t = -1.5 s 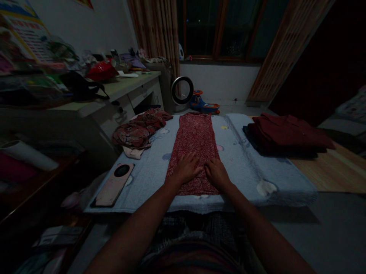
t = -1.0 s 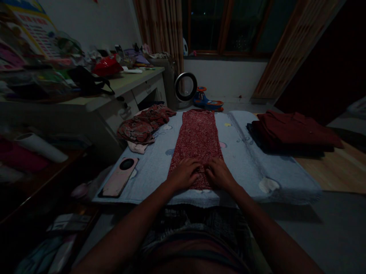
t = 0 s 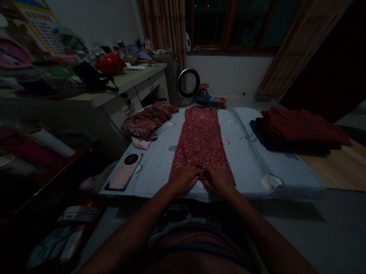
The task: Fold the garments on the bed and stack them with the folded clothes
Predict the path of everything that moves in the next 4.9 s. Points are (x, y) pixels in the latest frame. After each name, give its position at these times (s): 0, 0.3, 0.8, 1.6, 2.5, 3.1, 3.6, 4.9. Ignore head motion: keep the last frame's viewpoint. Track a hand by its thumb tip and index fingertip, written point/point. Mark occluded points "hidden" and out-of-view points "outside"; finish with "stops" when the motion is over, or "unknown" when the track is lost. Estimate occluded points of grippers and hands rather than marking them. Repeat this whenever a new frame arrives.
red floral garment: (201, 142) (201, 141) (200, 141) (200, 141) (201, 128) (202, 129) (201, 130) (201, 126)
left hand: (198, 178)/(202, 177) (197, 183)/(202, 173) (193, 173)/(199, 169) (192, 175)/(200, 171) (197, 141)/(202, 144) (203, 127)/(201, 130) (200, 127)/(198, 128) (205, 141)/(204, 132)
right hand: (204, 180)/(205, 173) (207, 176)/(204, 174) (215, 176)/(209, 164) (217, 174)/(208, 166) (213, 142)/(209, 146) (209, 128)/(213, 130) (210, 128)/(213, 129) (205, 134)/(203, 129)

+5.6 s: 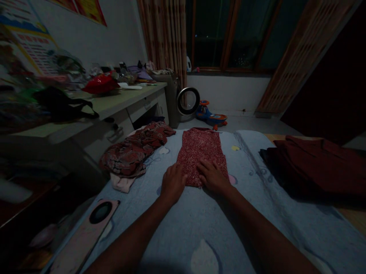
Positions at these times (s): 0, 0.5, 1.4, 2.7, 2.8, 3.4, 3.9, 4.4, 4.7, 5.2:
left hand: (185, 175)/(184, 166) (174, 176)/(177, 170) (201, 173)/(200, 162) (209, 169)/(206, 158) (208, 169)/(206, 158) (208, 169)/(206, 159) (207, 168)/(206, 158) (193, 159)/(198, 157) (196, 161)/(200, 157) (197, 160)/(194, 153)
right hand: (200, 176)/(196, 166) (195, 181)/(192, 170) (203, 173)/(206, 159) (216, 158)/(218, 151) (215, 158)/(214, 151) (214, 164)/(210, 158) (209, 161)/(203, 155) (203, 164)/(201, 157) stops

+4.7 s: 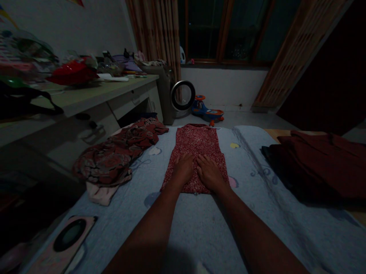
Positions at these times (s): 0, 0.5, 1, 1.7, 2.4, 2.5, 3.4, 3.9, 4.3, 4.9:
left hand: (192, 162)/(195, 157) (193, 161)/(189, 152) (185, 156)/(185, 153) (190, 162)/(190, 156) (186, 157)/(188, 148) (191, 161)/(193, 153) (182, 157)/(178, 148) (191, 161)/(188, 153) (195, 161)/(199, 152) (199, 166)/(198, 151)

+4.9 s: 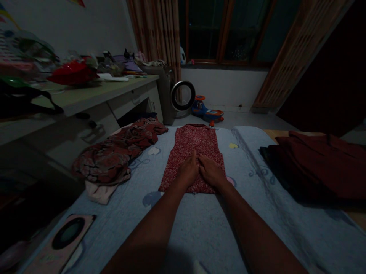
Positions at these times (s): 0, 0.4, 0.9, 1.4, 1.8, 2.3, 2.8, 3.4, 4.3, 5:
left hand: (197, 165)/(196, 151) (197, 165)/(198, 155) (200, 167)/(200, 159) stops
right hand: (201, 167)/(198, 156) (202, 165)/(202, 156) (211, 161)/(211, 152) (206, 165)/(204, 157) (211, 161)/(211, 154) (207, 162)/(203, 157) (208, 161)/(209, 154) (205, 164)/(203, 157) (215, 158)/(215, 150) (206, 162)/(202, 157)

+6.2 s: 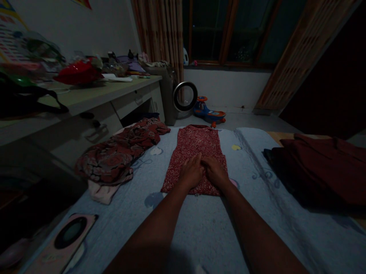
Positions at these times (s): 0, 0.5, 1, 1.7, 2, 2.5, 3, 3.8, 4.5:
left hand: (202, 167)/(201, 154) (199, 165)/(201, 156) (199, 163)/(199, 155) (181, 156)/(179, 146) (188, 167)/(187, 165) (160, 197)/(172, 182) (164, 190)/(172, 183) (166, 182)/(177, 171) (173, 180)/(182, 170)
right hand: (207, 166)/(198, 160) (206, 167)/(197, 161) (206, 167)/(198, 163) (208, 166)/(199, 161) (207, 165)/(201, 163) (222, 197)/(218, 192) (225, 193)/(220, 191) (226, 189)/(221, 178) (227, 180)/(218, 174)

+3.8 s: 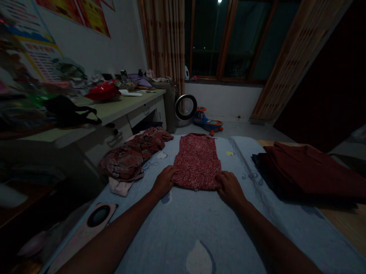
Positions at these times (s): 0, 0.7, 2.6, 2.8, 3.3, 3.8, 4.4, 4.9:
red floral garment: (197, 162) (197, 161) (198, 146) (198, 144) (198, 146) (197, 145) (201, 157) (204, 193)
left hand: (171, 181)/(180, 172) (177, 179)/(184, 171) (185, 136)/(186, 136) (185, 134)/(186, 134) (188, 143)/(185, 141) (189, 144)/(189, 142) (190, 153)/(188, 147) (187, 194)/(184, 182)
right hand: (220, 186)/(216, 178) (221, 180)/(213, 174) (212, 139)/(211, 139) (212, 138)/(211, 137) (210, 143)/(212, 145) (209, 145)/(208, 145) (216, 154)/(215, 153) (225, 186)/(223, 184)

